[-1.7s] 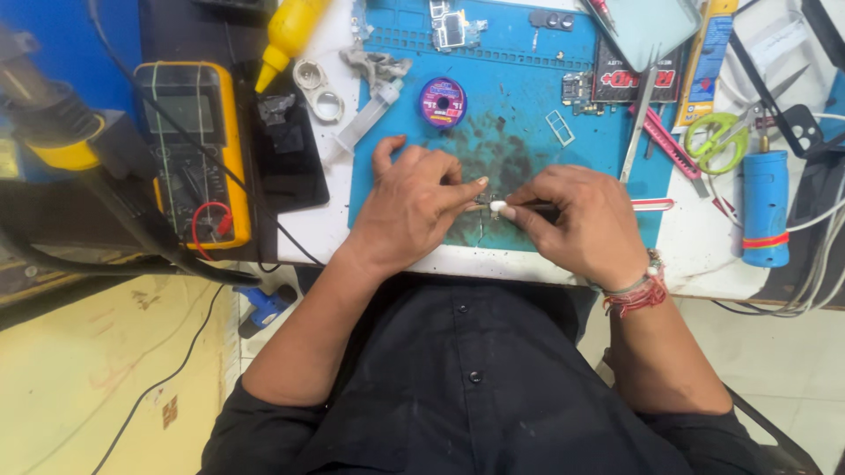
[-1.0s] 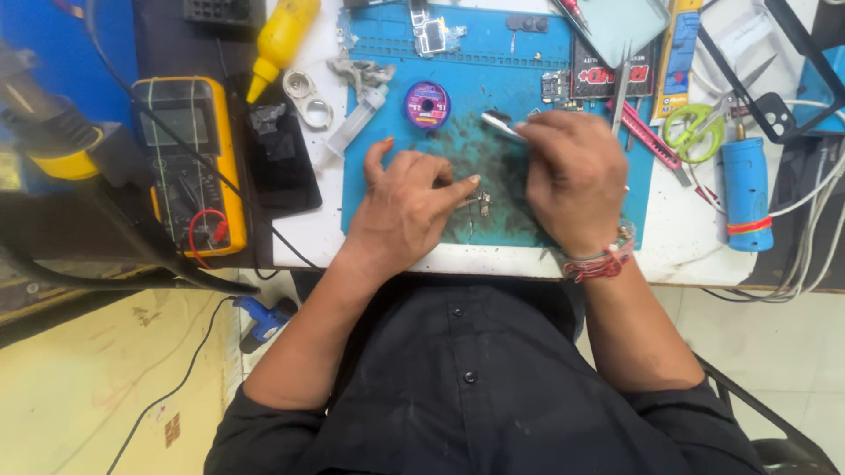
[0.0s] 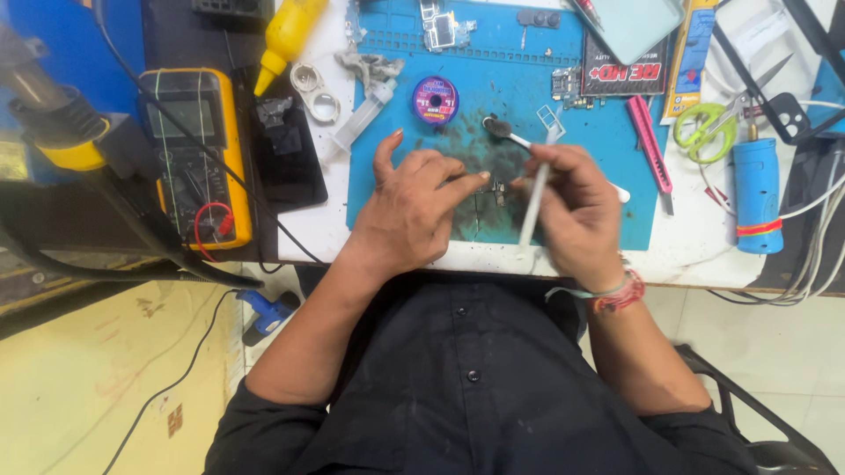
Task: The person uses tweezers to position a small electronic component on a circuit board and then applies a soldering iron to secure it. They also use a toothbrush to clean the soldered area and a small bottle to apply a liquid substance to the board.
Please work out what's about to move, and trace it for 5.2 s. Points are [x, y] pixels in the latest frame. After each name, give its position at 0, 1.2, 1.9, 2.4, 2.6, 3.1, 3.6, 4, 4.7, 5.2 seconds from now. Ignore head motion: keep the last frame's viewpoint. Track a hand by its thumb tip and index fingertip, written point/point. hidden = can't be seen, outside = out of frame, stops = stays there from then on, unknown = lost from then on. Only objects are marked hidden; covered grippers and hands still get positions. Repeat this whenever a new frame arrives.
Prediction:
metal tweezers: [536, 195] [545, 228] stops
small dark circuit board: [485, 189] [460, 186] stops
left hand: [446, 206]/[482, 180] [481, 217]/[472, 177] stops
right hand: [541, 185]/[541, 152] [514, 213]/[518, 203] [512, 217]/[517, 209] stops

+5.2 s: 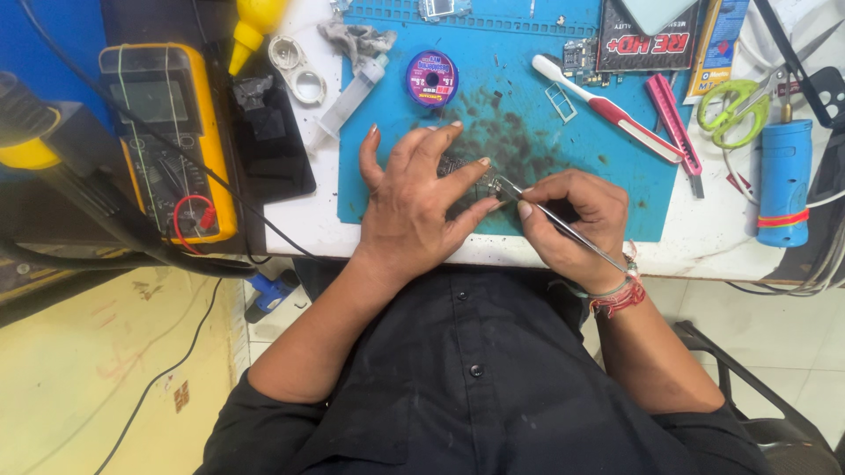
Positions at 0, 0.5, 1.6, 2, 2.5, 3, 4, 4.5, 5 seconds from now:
metal tweezers: [561, 224] [563, 221] [629, 216] [594, 210] [564, 218] stops
small dark circuit board: [469, 173] [473, 176] [486, 177] [487, 171] [473, 165] stops
left hand: [494, 207]/[483, 167] [494, 210]/[482, 165] [488, 220]/[478, 211] [479, 199]/[477, 161] [500, 201]/[487, 156] [495, 204]/[490, 159] stops
right hand: [524, 207]/[531, 199] [530, 200]/[539, 192] [587, 207]/[598, 195] [562, 191]/[572, 172] [529, 201]/[533, 186] stops

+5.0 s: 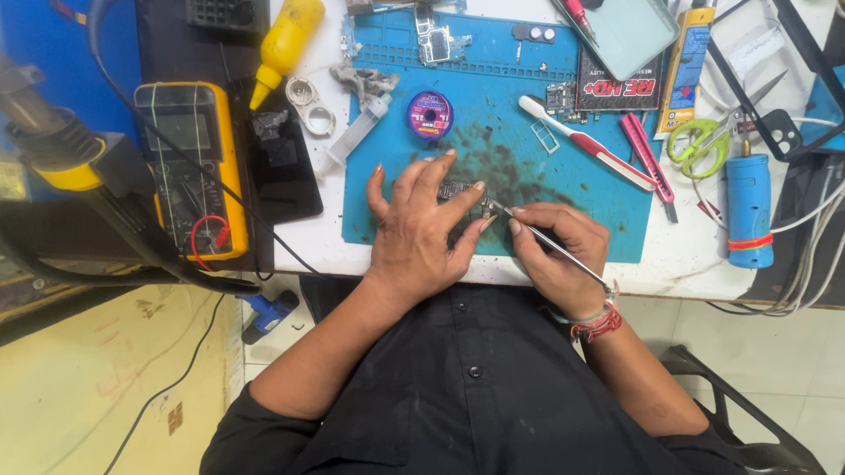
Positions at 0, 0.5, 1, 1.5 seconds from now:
metal tweezers: [549, 243] [548, 242] [584, 228] [554, 227]
right hand: [516, 227]/[518, 218] [514, 230]/[520, 215] [558, 214]/[555, 200] [530, 212]/[538, 197]

